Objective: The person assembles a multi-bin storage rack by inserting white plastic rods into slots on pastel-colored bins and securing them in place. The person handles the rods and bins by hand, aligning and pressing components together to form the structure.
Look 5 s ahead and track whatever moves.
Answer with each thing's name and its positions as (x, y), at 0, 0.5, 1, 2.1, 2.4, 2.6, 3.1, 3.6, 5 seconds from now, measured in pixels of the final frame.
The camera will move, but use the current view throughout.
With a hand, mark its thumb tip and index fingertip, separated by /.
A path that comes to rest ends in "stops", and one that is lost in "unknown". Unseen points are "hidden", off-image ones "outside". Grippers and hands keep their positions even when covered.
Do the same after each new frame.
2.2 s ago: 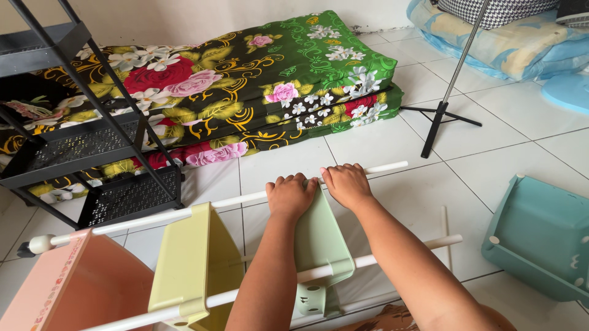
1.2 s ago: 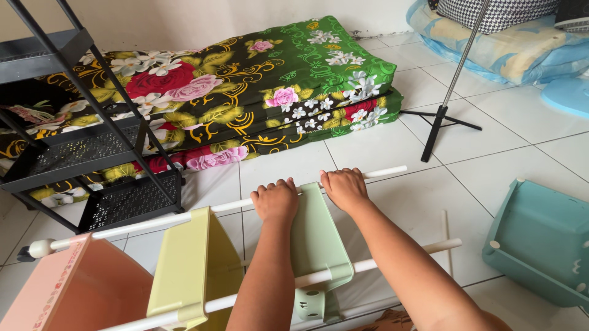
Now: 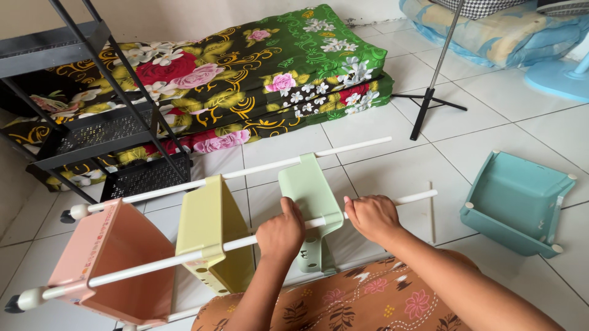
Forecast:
pastel bin rack with white rods: (225, 237) (223, 236) (222, 233) (219, 238) (216, 241) (215, 240) (214, 241) (214, 244) (212, 231)
left hand: (296, 207)/(288, 209) (296, 205)/(288, 208) (284, 180)/(273, 176) (274, 165)/(264, 170) (272, 167)/(263, 169) (268, 168)/(259, 171) (234, 167)/(227, 182) (235, 170)/(230, 188) (254, 190)/(225, 177)
right hand: (346, 199)/(358, 215) (342, 197)/(359, 218) (306, 187)/(319, 170) (307, 197)/(329, 173) (307, 197)/(330, 174) (307, 198)/(329, 174) (307, 197)/(325, 169) (329, 151)/(339, 162) (319, 179)/(335, 165)

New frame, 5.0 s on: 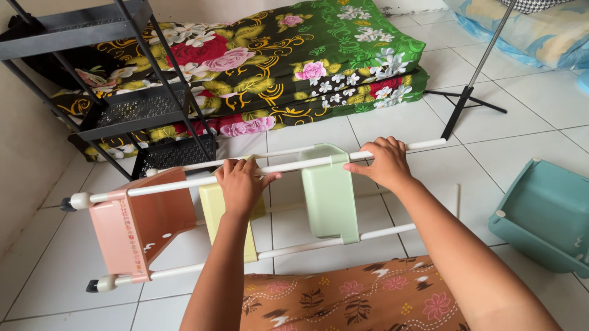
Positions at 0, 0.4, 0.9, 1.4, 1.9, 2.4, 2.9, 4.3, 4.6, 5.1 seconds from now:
pastel bin rack with white rods: (237, 210) (242, 209) (253, 212) (254, 214) (250, 215) (243, 208) (242, 213) (251, 192) stops
left hand: (281, 174)/(254, 160) (284, 198)/(273, 192) (335, 188)/(311, 180) (348, 194)/(318, 175) (337, 194)/(318, 177) (305, 182)/(293, 160) (305, 144)/(292, 130) (299, 176)/(297, 172) (241, 171)/(214, 168) (247, 174)/(214, 170)
right hand: (346, 170)/(363, 157) (345, 186)/(352, 174) (357, 217)/(361, 205) (357, 221)/(360, 207) (352, 183)/(351, 185) (348, 177)/(347, 189) (341, 194)/(348, 197) (345, 166)/(362, 161) (330, 169)/(354, 166) (323, 183)/(332, 173)

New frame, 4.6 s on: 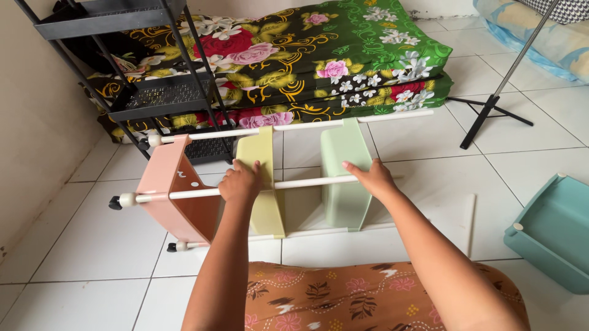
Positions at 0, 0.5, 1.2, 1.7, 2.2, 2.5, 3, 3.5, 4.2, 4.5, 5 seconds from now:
pastel bin rack with white rods: (264, 184) (264, 181) (267, 179) (279, 158) (279, 158) (279, 158) (279, 158) (279, 158) (279, 158) (274, 177) (274, 179)
short white plastic rod: (471, 225) (471, 225) (471, 225) (471, 225) (478, 208) (500, 200) (553, 180) (499, 169) (455, 135) (443, 130) (449, 144)
left hand: (257, 162)/(232, 157) (263, 165)/(232, 159) (267, 162)/(244, 148) (431, 183)/(436, 163) (464, 209)/(467, 195) (466, 220)/(466, 206) (479, 215)/(482, 204) (478, 203)/(483, 191) (387, 152)/(385, 148) stops
right hand: (344, 167)/(368, 167) (336, 179)/(345, 171) (344, 170)/(356, 167) (429, 200)/(443, 194) (451, 234)/(455, 224) (472, 227)/(482, 215) (514, 206)/(527, 210) (473, 206)/(484, 201) (408, 163)/(407, 152) (390, 160)/(393, 150) (389, 165)/(397, 156)

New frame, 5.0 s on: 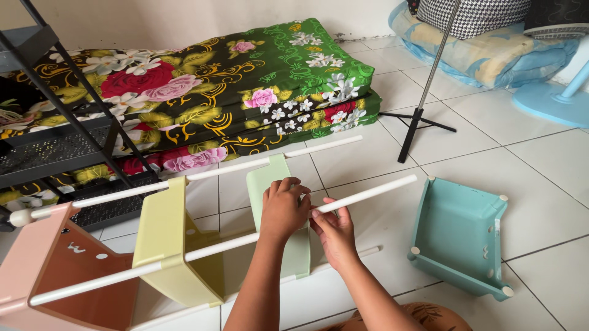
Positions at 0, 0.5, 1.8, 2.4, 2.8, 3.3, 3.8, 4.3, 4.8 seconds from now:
short white plastic rod: (364, 195) (362, 199) (362, 206) (368, 203) stops
right hand: (316, 212)/(325, 198) (315, 215)/(323, 204) (312, 221)/(322, 213) stops

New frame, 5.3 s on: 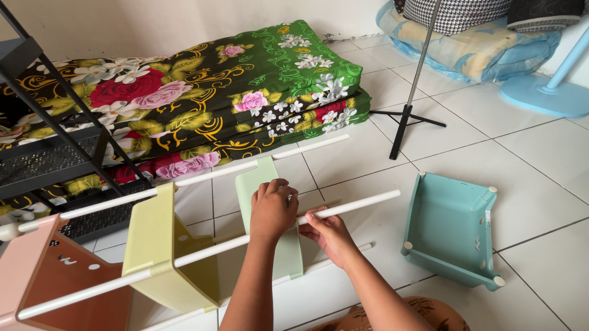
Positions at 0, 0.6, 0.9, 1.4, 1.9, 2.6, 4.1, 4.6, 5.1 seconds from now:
pastel bin rack with white rods: (178, 253) (177, 252) (177, 252) (176, 252) (174, 254) (175, 253) (165, 259) (151, 273) (146, 276)
short white plastic rod: (350, 206) (345, 205) (346, 204) (348, 204) (348, 204) (349, 209) (330, 219) (323, 235) (313, 236)
left hand: (293, 197)/(294, 194) (291, 196)/(292, 192) (285, 190)/(277, 176) (283, 189)/(266, 176) (280, 190)/(268, 176) (285, 195)/(270, 177) (281, 198)/(266, 181) (271, 214)/(256, 195) (263, 211)/(252, 193)
right hand: (309, 214)/(308, 214) (307, 212)/(302, 217) (314, 214)/(331, 226) (310, 225)/(310, 211) (305, 226)/(304, 215) (311, 229)/(315, 209) (307, 228)/(316, 221) (295, 238)/(303, 230) (291, 233)/(302, 230)

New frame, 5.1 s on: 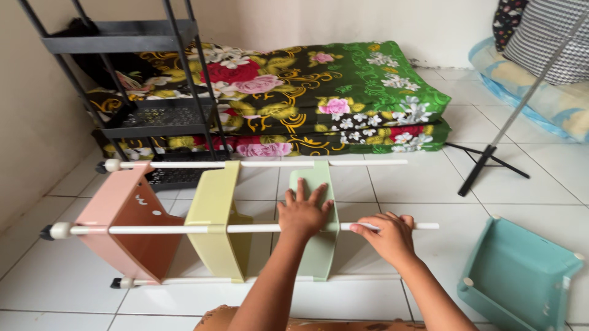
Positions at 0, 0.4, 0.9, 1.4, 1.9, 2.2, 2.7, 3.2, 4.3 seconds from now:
pastel bin rack with white rods: (228, 222) (234, 221) (231, 198) (231, 198) (238, 212) (238, 213) (233, 219) (240, 217) (236, 211)
short white plastic rod: (389, 226) (392, 214) (392, 214) (399, 220) (391, 217) (388, 219) (376, 228) stops
teal plastic bin: (519, 276) (519, 276) (490, 265) (505, 263) (442, 220) (436, 209) (454, 184) (438, 183) (426, 208)
left hand: (331, 202)/(323, 183) (329, 201)/(324, 186) (431, 237)/(443, 226) (424, 229)/(424, 209) (418, 225)/(411, 214) (422, 228)/(411, 212) (424, 224)/(405, 206) (444, 189)/(436, 152) (431, 231)/(440, 219)
right hand: (351, 228)/(361, 229) (446, 227)/(468, 217) (423, 275)/(433, 274) (454, 247)/(458, 255) (452, 224)/(447, 220) (448, 224)/(442, 217) (422, 243)/(431, 222) (417, 249)/(420, 231) (434, 232)/(432, 219)

